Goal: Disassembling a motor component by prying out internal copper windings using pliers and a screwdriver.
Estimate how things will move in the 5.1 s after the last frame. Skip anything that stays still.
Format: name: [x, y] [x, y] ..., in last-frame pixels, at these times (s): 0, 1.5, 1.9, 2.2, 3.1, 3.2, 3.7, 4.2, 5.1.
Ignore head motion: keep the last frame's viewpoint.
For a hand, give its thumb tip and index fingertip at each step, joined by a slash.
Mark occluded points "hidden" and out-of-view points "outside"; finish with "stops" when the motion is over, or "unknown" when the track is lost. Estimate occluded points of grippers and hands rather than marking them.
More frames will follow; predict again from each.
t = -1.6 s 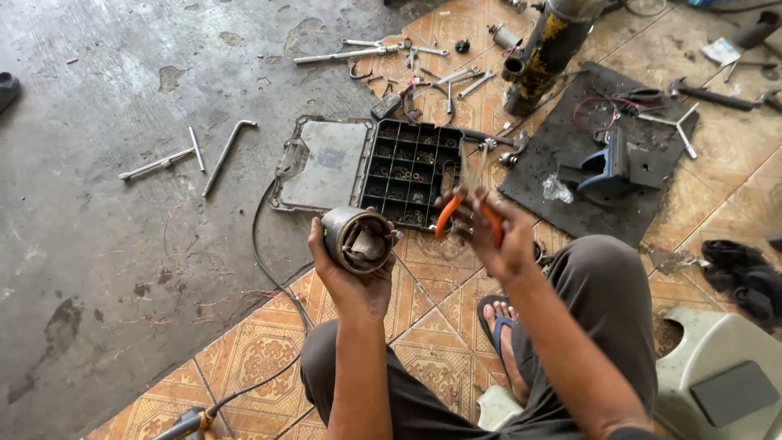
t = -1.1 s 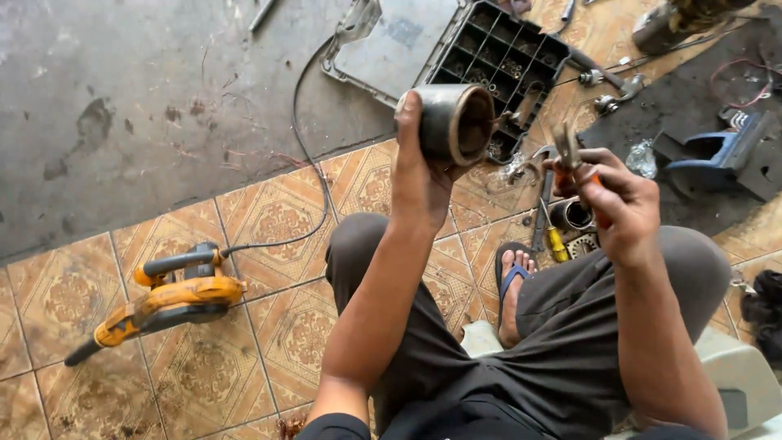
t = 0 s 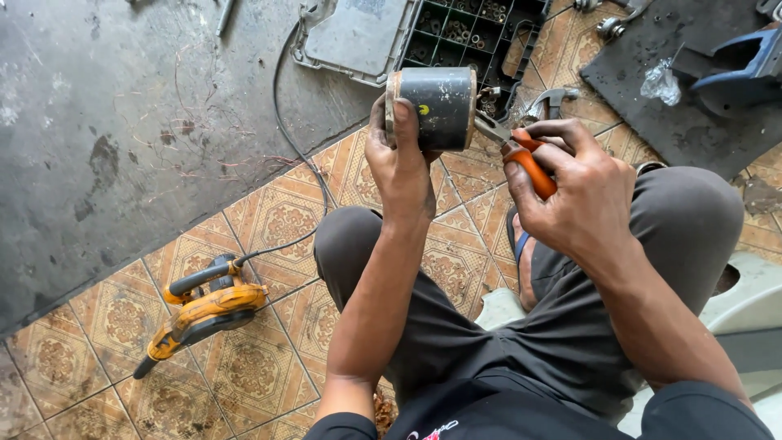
dark cylindrical motor housing: [434, 109] [417, 119] [421, 118] [423, 110] [419, 101] [421, 103] [420, 102] [425, 96] [423, 97]
orange-handled needle-nose pliers: [514, 149] [512, 154] [507, 152] [494, 153] [492, 143] stops
left hand: [396, 103]/[406, 89] [354, 122]/[397, 94] [372, 124]/[409, 106] [377, 107]/[401, 91] [375, 77]/[405, 95] [376, 78]/[406, 95] [378, 74]/[406, 90] [403, 79]/[414, 84] [358, 77]/[391, 78]
right hand: [512, 158]/[533, 175] [514, 174]/[519, 152] [508, 172]/[506, 150] [485, 169]/[507, 179] [481, 168]/[496, 169] [482, 167]/[495, 167] [511, 144]/[496, 177] [507, 142]/[505, 177] [498, 155]/[499, 179]

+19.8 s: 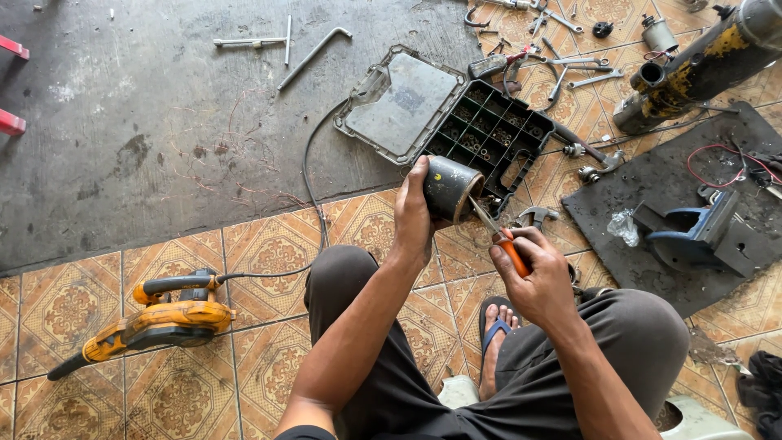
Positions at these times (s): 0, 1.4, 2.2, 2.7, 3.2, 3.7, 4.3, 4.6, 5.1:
dark cylindrical motor housing: [452, 189] [452, 191] [443, 201] [441, 207] [447, 207] [453, 215] stops
orange-handled needle-nose pliers: [501, 237] [501, 238] [498, 246] [499, 251] [493, 250] [492, 254] stops
left hand: [422, 158]/[436, 166] [422, 158]/[437, 165] [413, 164]/[430, 176] [408, 180]/[429, 179] [411, 185]/[430, 183] [414, 196]/[434, 190] [418, 201]/[441, 187] [418, 201]/[440, 188] [413, 202]/[435, 193]
right hand: [494, 250]/[505, 267] [494, 251]/[506, 266] [488, 256]/[503, 265] [492, 266]/[497, 258] [486, 267]/[492, 252] [482, 270]/[490, 259] [480, 274]/[490, 265] [483, 270]/[489, 262] [490, 282]/[489, 267]

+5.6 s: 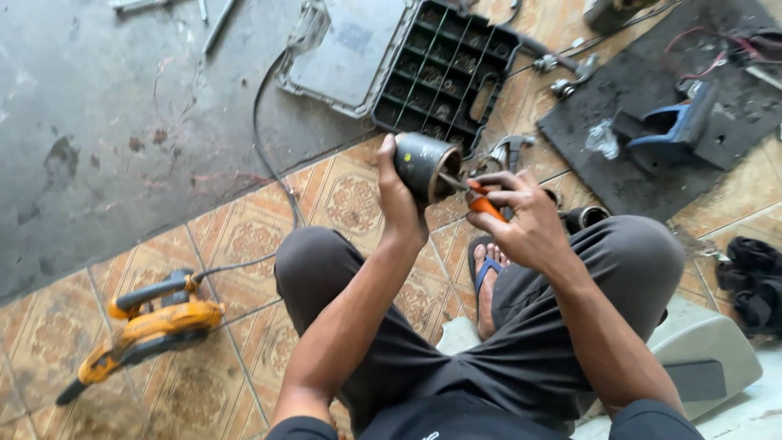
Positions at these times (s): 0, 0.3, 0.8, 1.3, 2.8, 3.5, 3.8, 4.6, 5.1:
dark cylindrical motor housing: [425, 167] [400, 154] [375, 143] [378, 146] [398, 151] [416, 159] [425, 164] [431, 167] [427, 161]
orange-handled needle-nose pliers: [473, 194] [485, 192] [484, 188] [497, 197] [475, 201] [472, 198] [473, 196] [472, 198] [471, 191]
left hand: [390, 132]/[409, 144] [356, 120]/[384, 127] [321, 109]/[356, 123] [330, 133]/[363, 116] [348, 137]/[377, 121] [367, 143]/[394, 134] [378, 145]/[407, 153] [387, 142]/[408, 152] [394, 139]/[409, 130]
right hand: [469, 218]/[480, 219] [482, 215]/[489, 219] [492, 201]/[506, 194] [472, 210]/[495, 215] [474, 218]/[467, 204] [469, 216]/[469, 200] [468, 213]/[469, 195] [468, 208]/[471, 214] [464, 201]/[462, 202]

